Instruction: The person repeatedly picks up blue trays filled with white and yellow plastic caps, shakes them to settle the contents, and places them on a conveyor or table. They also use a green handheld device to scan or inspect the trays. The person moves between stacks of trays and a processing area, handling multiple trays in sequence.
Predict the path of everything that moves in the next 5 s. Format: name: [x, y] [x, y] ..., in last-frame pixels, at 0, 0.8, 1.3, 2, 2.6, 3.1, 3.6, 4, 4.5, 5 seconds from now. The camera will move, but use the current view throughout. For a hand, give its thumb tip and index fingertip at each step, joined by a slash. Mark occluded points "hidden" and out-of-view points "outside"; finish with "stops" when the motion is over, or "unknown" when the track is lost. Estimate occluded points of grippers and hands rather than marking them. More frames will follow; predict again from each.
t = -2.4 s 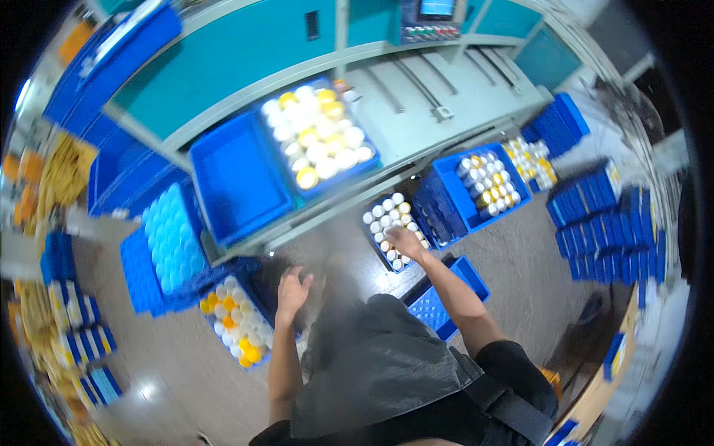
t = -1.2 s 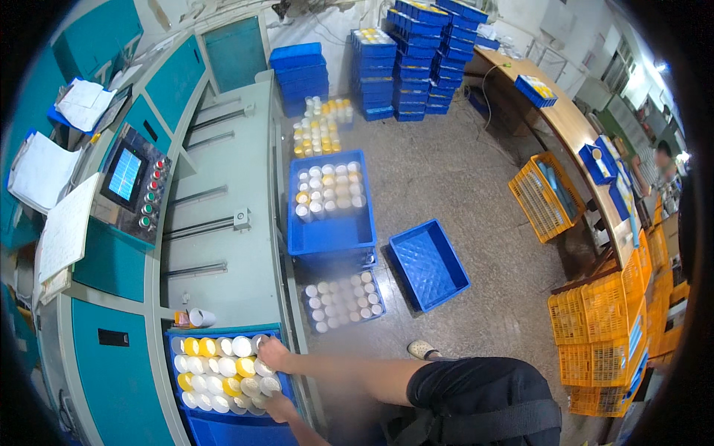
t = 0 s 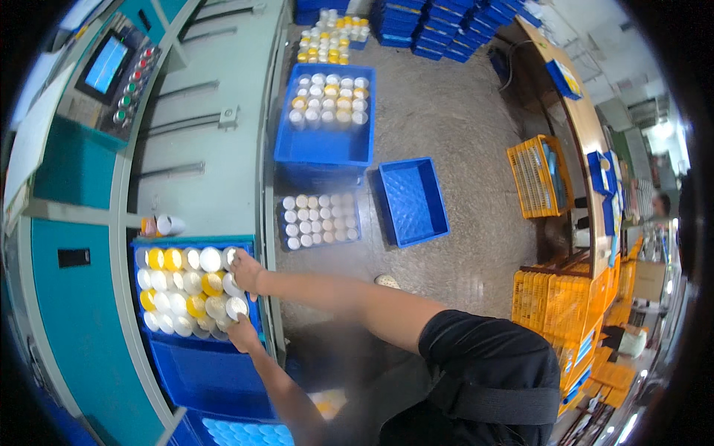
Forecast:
blue plastic tray: [413, 201] [413, 201] [413, 201] [412, 202] [390, 291] [343, 290] [338, 290] stops
large bunch of white and yellow cups: [194, 292] [194, 292] [194, 292] [194, 292] [194, 292] [194, 292] [194, 292] [194, 292] [190, 287] [287, 322]
left hand: [240, 311]/[242, 323] [247, 309]/[252, 319] [250, 332]/[251, 332] [439, 349]/[417, 359] [440, 355]/[422, 362] [424, 358]/[405, 365] [394, 354]/[383, 361] [234, 341]/[215, 347] [212, 305]/[187, 301] [322, 344]/[285, 343]
right hand: [257, 296]/[246, 276] [269, 284]/[250, 267] [315, 291]/[302, 279] [418, 244]/[416, 240] [403, 327]/[402, 323] [356, 337]/[355, 335] [409, 267]/[408, 259] [236, 285]/[220, 283] [207, 264]/[184, 269] [326, 304]/[290, 308]

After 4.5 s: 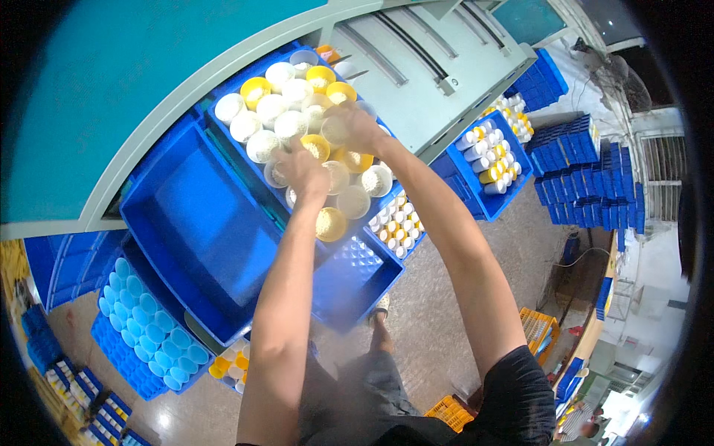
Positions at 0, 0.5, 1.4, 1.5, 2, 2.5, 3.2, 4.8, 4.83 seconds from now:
large bunch of white and yellow cups: [307, 134] [446, 263] [366, 271] [369, 269] stops
small bunch of white and yellow cups: [242, 100] [242, 100] [246, 106] [247, 106] [249, 109] [251, 108] [343, 325] hidden hidden
small bunch of white and yellow cups: [301, 72] [301, 72] [301, 72] [301, 72] [301, 72] [299, 104] [412, 269] hidden hidden
left hand: [313, 171]/[294, 138] [427, 311]/[431, 279] [362, 291]/[352, 277] [365, 293]/[356, 279] [280, 117]/[262, 95] [269, 117]/[263, 106] [347, 333]/[340, 325] [343, 230]/[338, 212] [339, 227]/[336, 211]
right hand: [344, 139]/[321, 116] [478, 278]/[475, 253] [370, 270]/[363, 260] [375, 274]/[369, 263] [383, 175]/[384, 161] [302, 77]/[298, 73] [426, 279]/[419, 277] [390, 197]/[379, 186] [384, 193]/[373, 184]

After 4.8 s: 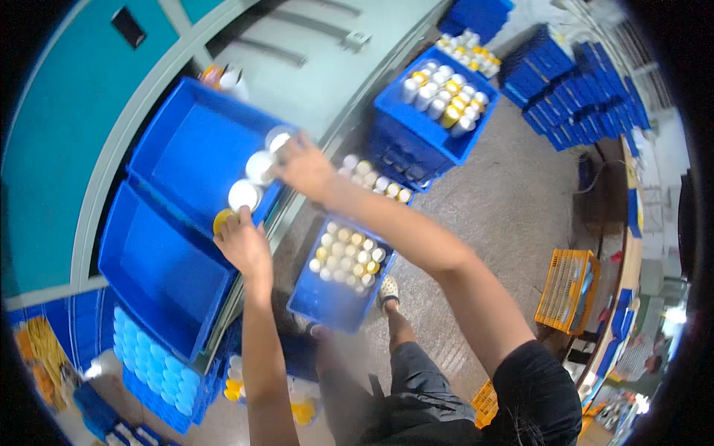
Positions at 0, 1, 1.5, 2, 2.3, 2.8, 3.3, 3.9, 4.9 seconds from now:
blue plastic tray: [212, 158] [543, 299] [570, 219] [544, 116] [514, 104] [494, 117] [502, 109] stops
pair of cups, one yellow and one white: [235, 209] [532, 337] [570, 229] [550, 126] [520, 112] [511, 138] [509, 123] [510, 124] [520, 122]
pair of white cups: [271, 155] [552, 346] [588, 245] [566, 134] [534, 110] [522, 124] [519, 88] [480, 58] [479, 53]
left hand: [257, 226]/[245, 212] [516, 354]/[525, 348] [566, 240]/[569, 238] [553, 132]/[553, 130] [525, 117]/[525, 116] [515, 137]/[513, 136] [515, 120]/[511, 119] [514, 118]/[512, 117] [522, 112]/[521, 114]
right hand: [289, 176]/[276, 171] [541, 363]/[541, 351] [582, 265]/[582, 254] [568, 148]/[564, 140] [539, 121]/[535, 118] [526, 130]/[522, 128] [521, 92]/[517, 91] [482, 60]/[478, 60] [526, 85]/[522, 82]

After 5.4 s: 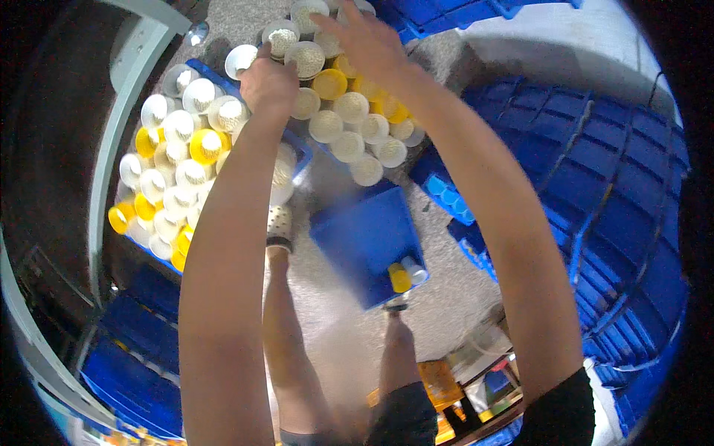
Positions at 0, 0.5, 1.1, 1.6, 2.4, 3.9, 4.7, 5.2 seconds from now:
bunch of white cups: [273, 56] [264, 50] [130, 64] [131, 59] hidden hidden hidden hidden
bunch of white cups: [332, 20] [336, 26] [215, 132] [222, 131] outside hidden hidden hidden
left hand: [291, 63]/[270, 48] [271, 64]/[274, 58] [139, 115]/[152, 101] [157, 131]/[172, 103] [349, 364]/[345, 354] unknown
right hand: [349, 40]/[326, 23] [335, 26]/[329, 22] [220, 161]/[220, 138] [211, 172]/[226, 136] outside outside [143, 433]/[140, 430] [156, 406]/[155, 401]

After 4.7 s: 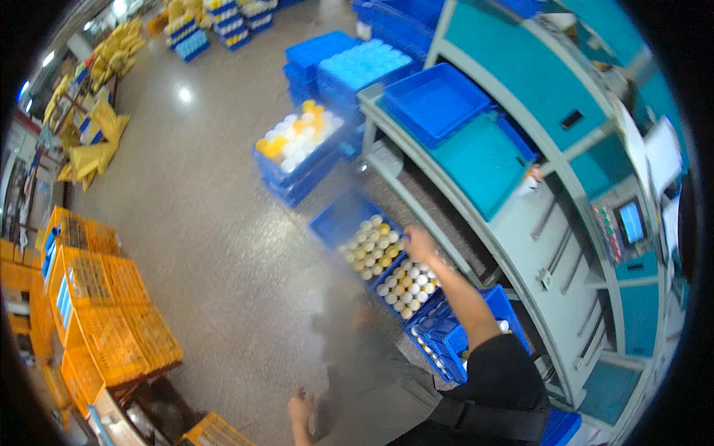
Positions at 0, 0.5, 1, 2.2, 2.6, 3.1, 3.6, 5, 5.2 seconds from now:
blue tray of empty white and yellow cups: [299, 138] [297, 137] [304, 144] outside outside outside outside outside outside
left hand: [312, 395]/[301, 390] [330, 392]/[326, 396] [336, 380]/[334, 383] outside outside outside outside outside outside
right hand: [404, 241]/[406, 233] [309, 177]/[313, 177] [327, 173]/[325, 168] outside outside outside outside outside outside

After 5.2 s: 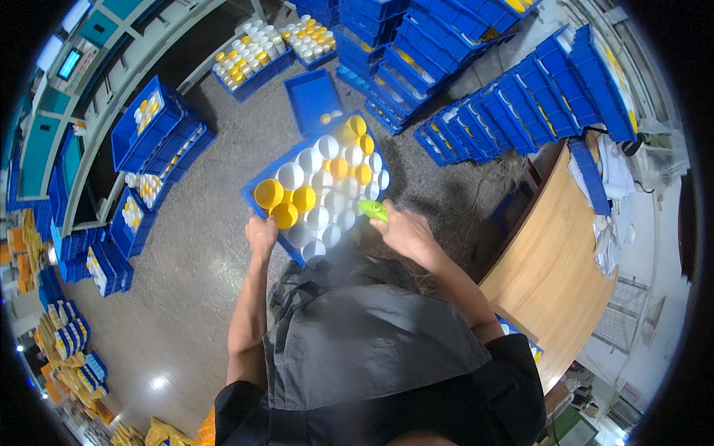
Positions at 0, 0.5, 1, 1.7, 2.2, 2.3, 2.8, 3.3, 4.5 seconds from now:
blue tray of empty white and yellow cups: [320, 187] [310, 192] [290, 190] [287, 198] [277, 212] [275, 214] [260, 224] [205, 252] [124, 272]
green air blow gun: [374, 211] [398, 154] [352, 171] [292, 203] [336, 222] [343, 211] [356, 190] [250, 244] [94, 233]
left hand: [272, 216]/[261, 212] [254, 239]/[251, 240] [239, 228]/[234, 227] [249, 223]/[227, 220] [241, 252]/[240, 258] [242, 260]/[242, 266] [227, 276]/[229, 276] [188, 299]/[192, 300] [122, 306]/[129, 311]
right hand: [378, 219]/[387, 214] [397, 166]/[412, 158] [351, 181]/[367, 168] [297, 217]/[306, 193] [341, 231]/[351, 218] [347, 221]/[355, 206] [358, 200]/[374, 189] [253, 253]/[269, 237] [96, 234]/[100, 223]

